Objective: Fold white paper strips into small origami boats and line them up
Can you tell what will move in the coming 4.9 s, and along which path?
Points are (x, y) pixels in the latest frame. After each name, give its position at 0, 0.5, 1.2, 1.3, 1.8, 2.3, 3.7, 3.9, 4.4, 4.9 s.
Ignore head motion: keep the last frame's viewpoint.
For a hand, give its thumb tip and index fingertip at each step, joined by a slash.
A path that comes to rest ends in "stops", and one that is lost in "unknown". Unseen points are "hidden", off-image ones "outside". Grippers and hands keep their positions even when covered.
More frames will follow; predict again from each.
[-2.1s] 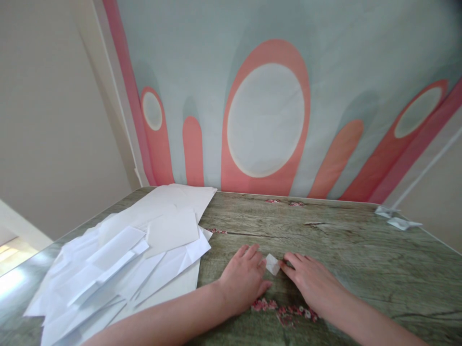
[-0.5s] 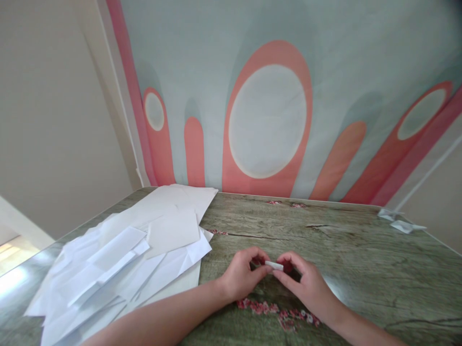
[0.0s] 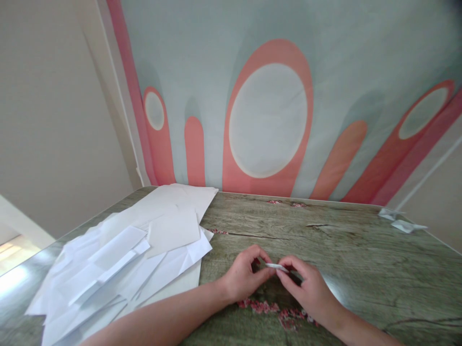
left hand: (275, 271)/(271, 267) (272, 274)/(273, 274) (271, 278)/(270, 278) (270, 278)/(269, 278) (273, 280)/(275, 279) (273, 279)/(274, 281) (270, 267)/(267, 267) (270, 266)/(267, 266) (269, 266)/(266, 265) (269, 266)/(268, 259)
right hand: (279, 270)/(279, 274) (284, 273)/(283, 282) (280, 279)/(279, 283) (281, 278)/(280, 284) (281, 280)/(279, 286) (281, 280)/(279, 285) (282, 264)/(285, 272) stops

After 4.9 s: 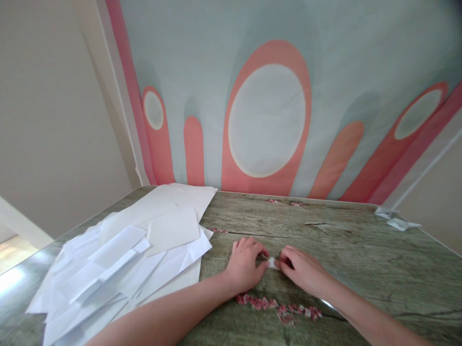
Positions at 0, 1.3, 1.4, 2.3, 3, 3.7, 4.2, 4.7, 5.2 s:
left hand: (267, 264)/(267, 257) (271, 275)/(273, 265) (271, 275)/(272, 265) (269, 274)/(274, 264) (269, 276)/(274, 265) (269, 276)/(273, 265) (269, 276)/(274, 264) (264, 277)/(266, 267) (268, 278)/(267, 269)
right hand: (279, 261)/(284, 267) (292, 277)/(279, 273) (292, 277)/(278, 271) (300, 277)/(274, 270) (307, 288)/(276, 269) (307, 270)/(278, 268) (306, 277)/(275, 263) (300, 277)/(275, 263) (294, 271)/(275, 262)

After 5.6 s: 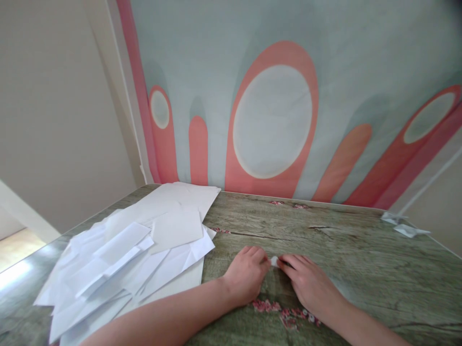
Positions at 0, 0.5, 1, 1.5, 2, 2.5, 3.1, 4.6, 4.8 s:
left hand: (264, 275)/(272, 267) (266, 274)/(275, 261) (265, 272)/(277, 263) (270, 269)/(277, 259) (269, 268)/(275, 252) (269, 268)/(279, 255) (271, 273)/(279, 254) (270, 268)/(272, 266) (269, 268)/(272, 266)
right hand: (290, 274)/(277, 266) (291, 272)/(275, 262) (290, 268)/(272, 264) (282, 264)/(280, 262) (279, 266)/(278, 262) (276, 272)/(273, 264) (277, 270)/(276, 275) (277, 271)/(275, 264) (280, 267)/(277, 263)

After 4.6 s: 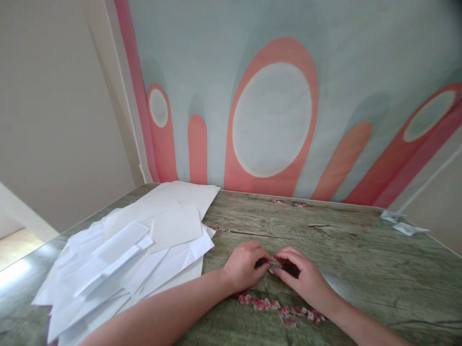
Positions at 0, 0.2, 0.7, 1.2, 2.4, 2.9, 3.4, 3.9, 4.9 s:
small white origami boat: (274, 264) (273, 265) (274, 268) (274, 265) (274, 254) (275, 255) (275, 255) (287, 241) (420, 243)
left hand: (269, 266)/(272, 264) (269, 266)/(271, 264) (272, 265)/(272, 266) (270, 262)/(271, 263) (256, 250)/(258, 250) (262, 253)/(263, 254) (263, 254)/(264, 254) (262, 253)/(264, 253) (262, 250)/(264, 252)
right hand: (277, 270)/(274, 262) (279, 266)/(276, 261) (279, 266)/(275, 271) (282, 264)/(279, 268) (295, 259)/(294, 262) (292, 256)/(289, 258) (291, 257)/(286, 258) (301, 240)/(297, 242) (444, 249)/(442, 247)

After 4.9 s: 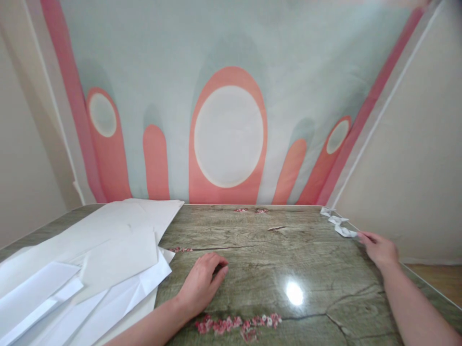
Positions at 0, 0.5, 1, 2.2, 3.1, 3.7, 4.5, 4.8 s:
left hand: (225, 268)/(228, 270) (226, 268)/(228, 270) (226, 268)/(228, 270) (226, 268)/(227, 270) (225, 270)/(228, 271) (221, 275)/(225, 267) (142, 282)/(143, 244) (142, 278)/(144, 246)

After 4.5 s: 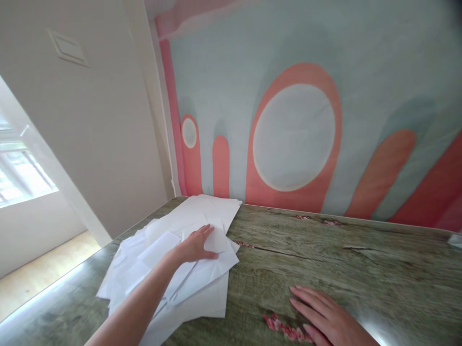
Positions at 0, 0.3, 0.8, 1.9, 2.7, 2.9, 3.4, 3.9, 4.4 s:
small white paper sheet: (206, 240) (208, 241) (208, 239) (206, 235) (259, 266) (288, 298) (301, 282) stops
left hand: (218, 257)/(215, 228) (217, 254)/(217, 230) (217, 252)/(217, 233) (216, 244)/(215, 230) (256, 250)/(264, 239) (291, 284)/(302, 275) (307, 321)/(304, 284) (291, 284)/(287, 302) (284, 273)/(289, 263)
right hand: (307, 327)/(290, 304) (306, 326)/(289, 303) (307, 327)/(289, 303) (308, 327)/(291, 304) (317, 313)/(301, 285) (335, 304)/(312, 287) (333, 303)/(317, 301) (333, 293)/(334, 307) (324, 280)/(324, 290)

